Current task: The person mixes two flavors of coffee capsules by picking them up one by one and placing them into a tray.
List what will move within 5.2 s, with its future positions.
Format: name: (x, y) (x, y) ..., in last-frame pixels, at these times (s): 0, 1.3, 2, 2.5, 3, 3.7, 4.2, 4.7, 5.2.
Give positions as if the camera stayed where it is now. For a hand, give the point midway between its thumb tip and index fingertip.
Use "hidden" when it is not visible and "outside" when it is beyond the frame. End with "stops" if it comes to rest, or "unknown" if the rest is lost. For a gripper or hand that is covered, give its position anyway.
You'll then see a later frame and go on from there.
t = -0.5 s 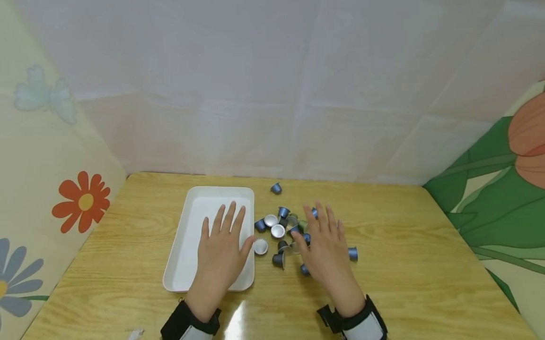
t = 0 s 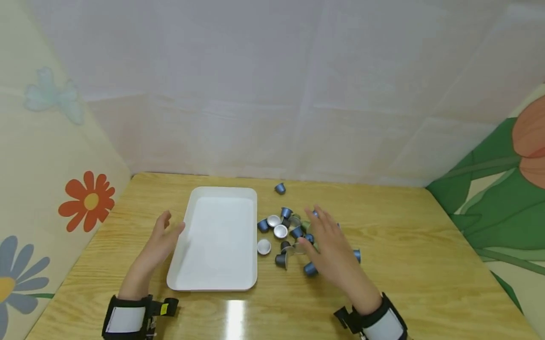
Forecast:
blue coffee capsule: (358, 256) (357, 257) (338, 237) (289, 227) (255, 220) hidden hidden (248, 212) (248, 212)
left hand: (187, 218) (196, 230) (195, 225) stops
right hand: (314, 224) (363, 260) (344, 238) (298, 229) (263, 222) (252, 214) (249, 209) (262, 190) (288, 184)

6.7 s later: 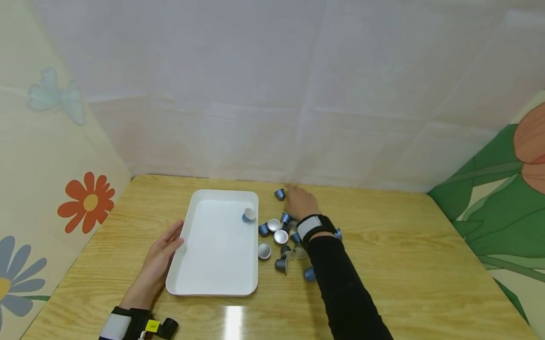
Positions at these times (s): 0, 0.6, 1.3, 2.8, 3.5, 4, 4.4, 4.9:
blue coffee capsule: (279, 195) (273, 196) (267, 198) (226, 216) stops
right hand: (297, 193) (291, 201) (274, 197) (248, 212) (271, 202) (298, 207) (316, 210) (327, 219)

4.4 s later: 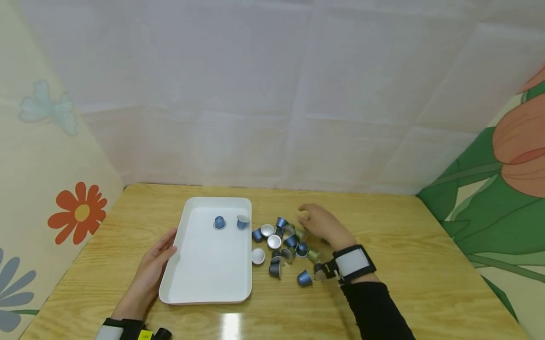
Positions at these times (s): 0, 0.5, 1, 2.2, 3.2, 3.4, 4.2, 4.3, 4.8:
blue coffee capsule: (310, 224) (310, 224) (309, 226) (314, 227) (277, 245) (267, 253) (234, 286) stops
right hand: (309, 214) (319, 222) (321, 226) (327, 227) (287, 245) (278, 253) (246, 285) (245, 285) (250, 277)

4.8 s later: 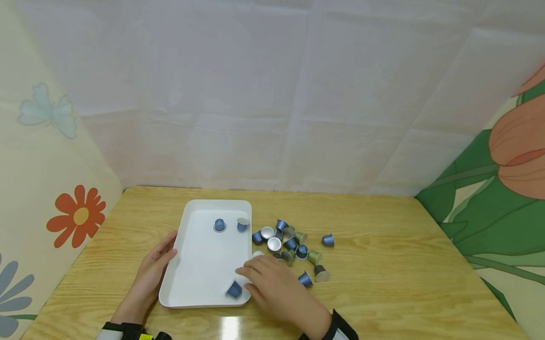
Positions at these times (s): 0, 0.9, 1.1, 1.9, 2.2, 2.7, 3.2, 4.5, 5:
blue coffee capsule: (305, 280) hidden hidden (303, 280) (303, 281) (301, 284) (287, 276) (237, 283) (240, 271)
right hand: (251, 280) (288, 269) (297, 270) (312, 281) (313, 283) (310, 285) (297, 278) (247, 284) (253, 279)

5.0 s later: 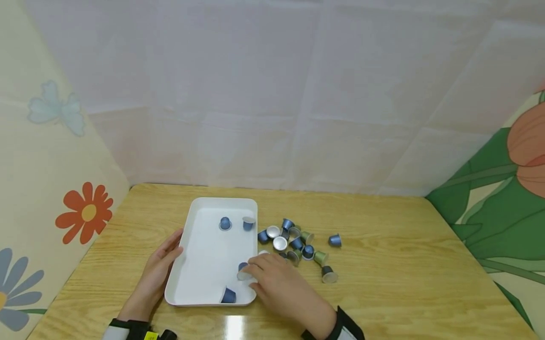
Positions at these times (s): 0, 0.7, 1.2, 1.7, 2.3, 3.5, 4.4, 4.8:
blue coffee capsule: (335, 241) (335, 241) (335, 240) (335, 240) (335, 243) (281, 256) (247, 288) (244, 293)
right hand: (258, 279) (301, 243) (326, 232) (340, 238) (343, 242) (290, 255) (255, 289) (255, 288)

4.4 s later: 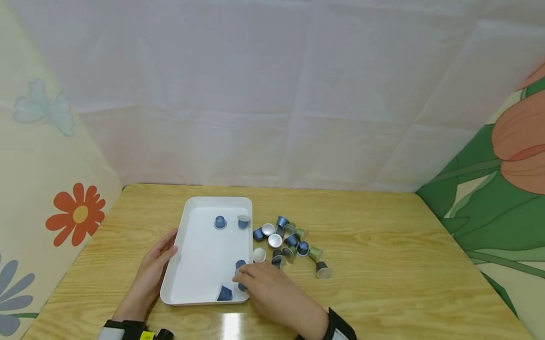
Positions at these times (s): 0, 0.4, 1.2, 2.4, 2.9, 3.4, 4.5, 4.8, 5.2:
green coffee capsule: (315, 254) (315, 254) hidden (313, 252) (312, 253) (311, 251) (277, 246) (254, 255) (226, 279)
right hand: (251, 286) (251, 285) (290, 255) (322, 256) (323, 258) (321, 255) (286, 249) (264, 257) (234, 283)

